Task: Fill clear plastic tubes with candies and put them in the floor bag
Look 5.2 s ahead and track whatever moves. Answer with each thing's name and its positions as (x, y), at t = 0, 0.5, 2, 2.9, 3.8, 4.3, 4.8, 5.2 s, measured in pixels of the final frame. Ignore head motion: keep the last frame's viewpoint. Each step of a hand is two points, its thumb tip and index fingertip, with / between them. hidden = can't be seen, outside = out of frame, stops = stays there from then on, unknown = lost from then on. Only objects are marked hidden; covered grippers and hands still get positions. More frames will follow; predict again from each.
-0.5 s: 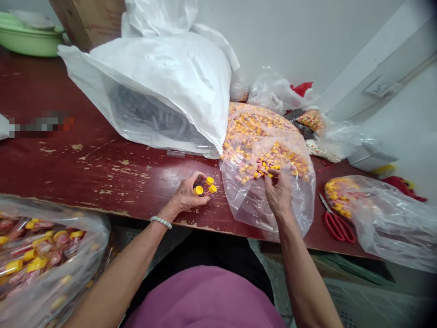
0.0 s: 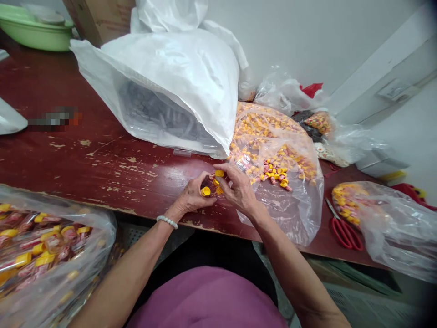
bunch of clear plastic tubes: (210, 187) (206, 187) (212, 188) (206, 185) (187, 221) outside hidden hidden
pink candy with yellow cap: (219, 174) (207, 178) (208, 180) (200, 176) hidden hidden hidden hidden
pink candy with yellow cap: hidden hidden (234, 184) (206, 183) hidden hidden hidden hidden
left hand: (216, 197)/(213, 183) (216, 198)/(214, 182) (216, 197)/(213, 185) (217, 199)/(211, 181) (202, 237)/(201, 223) (6, 232)/(0, 231) unknown
right hand: (219, 177)/(213, 166) (216, 186)/(206, 179) (230, 185)/(225, 178) (219, 203)/(230, 174) (190, 231)/(179, 213) (200, 225)/(197, 206) (201, 219)/(198, 205) (207, 198)/(203, 194)

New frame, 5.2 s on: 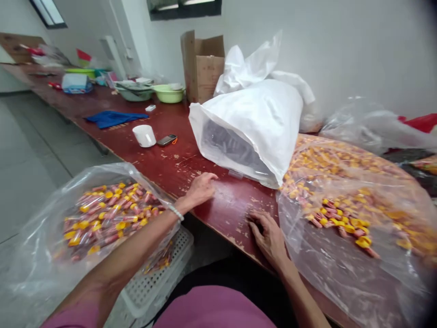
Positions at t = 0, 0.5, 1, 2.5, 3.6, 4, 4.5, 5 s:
bunch of clear plastic tubes: hidden hidden hidden (251, 191) (232, 201) (232, 208) (235, 202) (228, 195)
left hand: (210, 186)/(216, 178) (229, 180)/(234, 176) (231, 176)/(233, 170) (244, 192)/(243, 188) (235, 195)/(239, 196) (237, 202)/(247, 203) (239, 208)/(248, 199) (235, 204)/(237, 192)
right hand: (252, 220)/(248, 216) (255, 186)/(250, 176) (261, 176)/(257, 165) (257, 191)/(256, 182) (238, 209)/(228, 194) (242, 208)/(229, 193) (252, 198)/(248, 176) (252, 209)/(263, 192)

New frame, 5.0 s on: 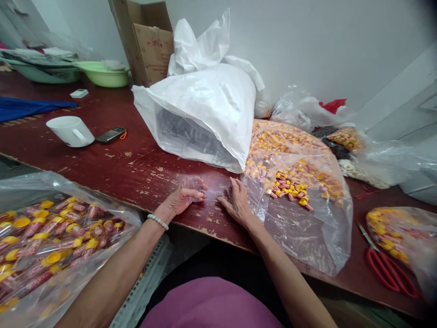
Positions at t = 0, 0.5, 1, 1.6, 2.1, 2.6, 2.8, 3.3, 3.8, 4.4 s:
bunch of clear plastic tubes: (195, 189) (214, 196) (210, 195) (223, 202) (233, 207) (234, 206) stops
pink candy with yellow cap: hidden hidden hidden (290, 188) (268, 198) (245, 208) (244, 207) (246, 207) (241, 209) (247, 206)
pink candy with yellow cap: hidden hidden hidden hidden hidden hidden hidden (279, 193) (249, 202) (240, 206)
left hand: (203, 196)/(204, 184) (221, 206)/(220, 191) (224, 203)/(217, 190) (232, 211)/(229, 197) (243, 217)/(240, 203) stops
right hand: (221, 197)/(230, 179) (242, 183)/(228, 188) (254, 191)/(247, 182) (290, 194)/(287, 186) (265, 198)/(270, 195) (236, 230)/(241, 206) (234, 220)/(239, 205) (280, 194)/(281, 193) (252, 206)/(249, 198) (275, 195)/(270, 190)

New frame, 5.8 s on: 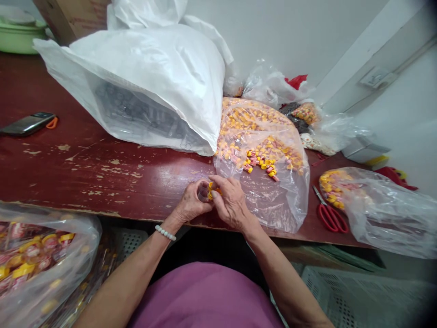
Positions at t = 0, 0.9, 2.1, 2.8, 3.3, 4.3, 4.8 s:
bunch of clear plastic tubes: (205, 192) (207, 194) (209, 192) (209, 193) (207, 193) (187, 202) outside
pink candy with yellow cap: hidden (226, 169) (204, 185) (205, 186) (204, 186) hidden hidden
pink candy with yellow cap: hidden hidden hidden (259, 177) (205, 194) hidden hidden
left hand: (214, 204)/(211, 192) (215, 203)/(212, 191) (214, 204)/(210, 194) (214, 203)/(210, 193) (212, 203)/(210, 193) (202, 220)/(197, 206) outside
right hand: (212, 194)/(207, 179) (232, 170)/(229, 167) (247, 173)/(245, 169) (251, 175)/(250, 170) (219, 188)/(210, 183) (184, 222)/(183, 195) (182, 226)/(178, 210)

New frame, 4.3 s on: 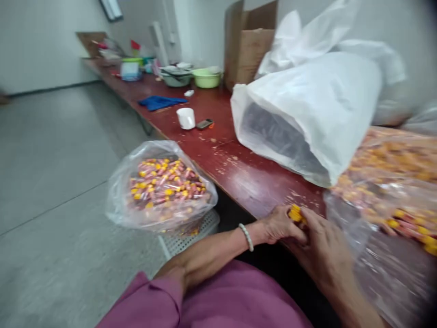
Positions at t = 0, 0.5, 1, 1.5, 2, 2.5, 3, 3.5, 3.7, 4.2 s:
bunch of clear plastic tubes: (296, 217) (166, 171) hidden hidden hidden hidden hidden hidden hidden hidden
bunch of clear plastic tubes: hidden hidden hidden hidden hidden (288, 185) (268, 190) (269, 190) (266, 189) (273, 187)
left hand: (308, 244)/(304, 227) (168, 184)/(165, 175) (164, 173)/(158, 165) (290, 150)/(290, 141) (293, 162)/(296, 154) (279, 187)/(284, 176) (267, 173)/(272, 169) (261, 187)/(262, 182) (258, 187)/(260, 182) (277, 196)/(277, 180)
right hand: (283, 232)/(297, 208) (284, 234)/(282, 218) (291, 226)/(286, 214) (309, 219)/(301, 215) (309, 220)/(302, 215) (302, 198)/(303, 187) (300, 194)/(300, 186) (299, 196)/(301, 188) (272, 192)/(268, 182) (277, 186)/(278, 176)

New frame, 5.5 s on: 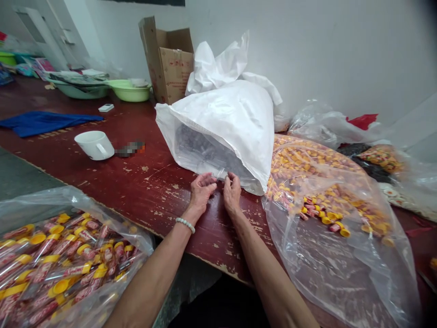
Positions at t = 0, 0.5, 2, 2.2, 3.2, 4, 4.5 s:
bunch of clear plastic tubes: (213, 178) (215, 181) (251, 224) (253, 225) (251, 223) (252, 223) (244, 223)
pink candy with yellow cap: hidden hidden (300, 217) (274, 222) (261, 221) hidden hidden
left hand: (218, 185)/(213, 174) (219, 187)/(214, 173) (257, 235)/(262, 223) (257, 236)/(261, 224) (257, 235)/(258, 224) (261, 237)/(260, 225) (254, 236)/(254, 226)
right hand: (227, 176)/(227, 172) (217, 180)/(220, 172) (303, 220)/(299, 211) (274, 223)/(273, 217) (292, 215)/(286, 205) (271, 233)/(268, 227) (251, 192)/(254, 182)

